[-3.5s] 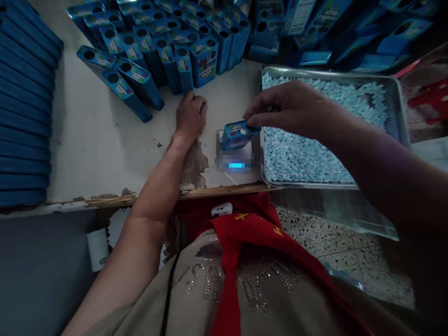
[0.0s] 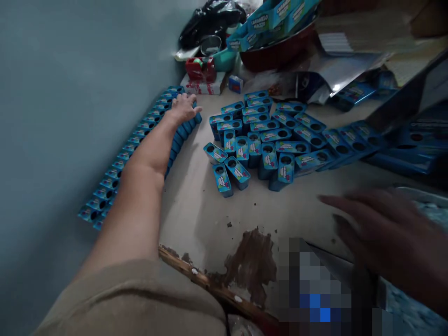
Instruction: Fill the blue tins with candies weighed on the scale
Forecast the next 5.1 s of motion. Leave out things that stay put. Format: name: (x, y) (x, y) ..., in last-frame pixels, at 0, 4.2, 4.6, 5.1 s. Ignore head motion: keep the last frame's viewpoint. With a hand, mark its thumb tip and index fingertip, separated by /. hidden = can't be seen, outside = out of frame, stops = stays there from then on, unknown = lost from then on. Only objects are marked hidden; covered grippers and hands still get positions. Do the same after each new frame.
blue candy tin: (237, 173) (237, 173) (237, 173) (342, 253)

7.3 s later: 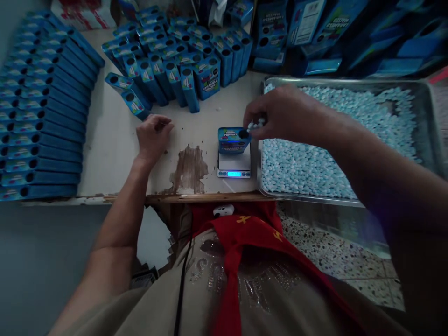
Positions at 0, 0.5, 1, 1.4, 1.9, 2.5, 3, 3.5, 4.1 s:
left hand: (170, 126)/(169, 126) (182, 133)/(184, 133) (183, 133)/(184, 135) (183, 133)/(183, 134) (185, 131)/(182, 133) (186, 129)/(181, 134) (184, 132)/(182, 134) (184, 132)/(183, 133) (188, 129)/(184, 130)
right hand: (252, 135)/(246, 132) (251, 124)/(246, 123) (211, 104)/(211, 109) (225, 115)/(223, 114) (250, 132)/(246, 133) (287, 156)/(282, 154) (257, 135)/(248, 133) (247, 140)/(240, 135) (280, 168)/(276, 158)

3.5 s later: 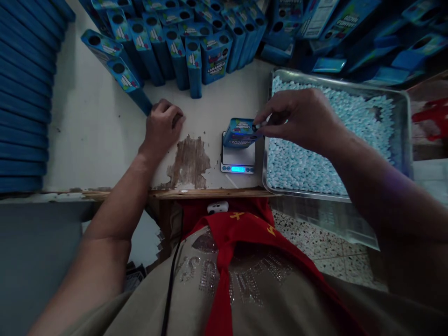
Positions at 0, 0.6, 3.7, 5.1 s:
blue candy tin: (129, 84) (129, 84) (240, 134) (250, 136)
left hand: (181, 120)/(180, 121) (186, 117)/(181, 117) (19, 8)/outside (174, 119)/(169, 110)
right hand: (257, 133)/(252, 127) (280, 165)/(276, 154) (248, 140)/(248, 144) (280, 133)/(271, 127)

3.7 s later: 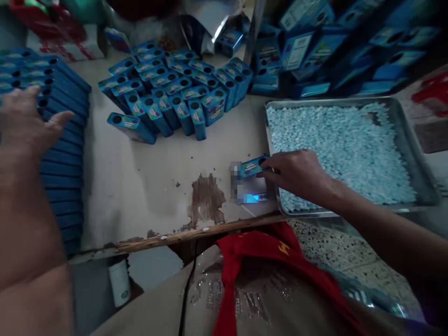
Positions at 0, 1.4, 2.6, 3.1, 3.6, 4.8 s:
blue candy tin: (252, 169) (262, 171) (262, 171) (262, 171) (262, 171) (253, 168)
left hand: (70, 116)/(51, 81) (187, 159)/(181, 151) (193, 158)/(178, 149) (194, 154)/(179, 149) (232, 178)/(212, 153) (252, 173)/(238, 161)
right hand: (259, 170)/(260, 173) (289, 161)/(279, 157) (307, 167)/(305, 166) (302, 173)/(295, 173) (289, 170)/(286, 168) (284, 151)/(285, 146)

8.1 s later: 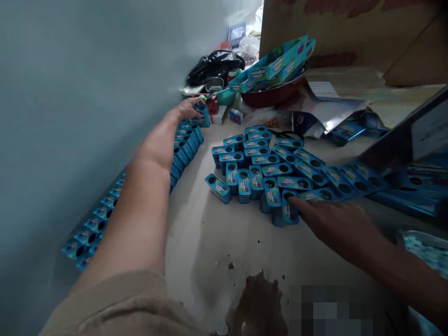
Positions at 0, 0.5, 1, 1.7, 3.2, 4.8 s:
blue candy tin: (288, 207) (292, 219) (370, 331) (361, 313) (377, 327) (371, 319)
right hand: (311, 213)/(285, 211) (312, 227)/(315, 230) outside outside outside outside

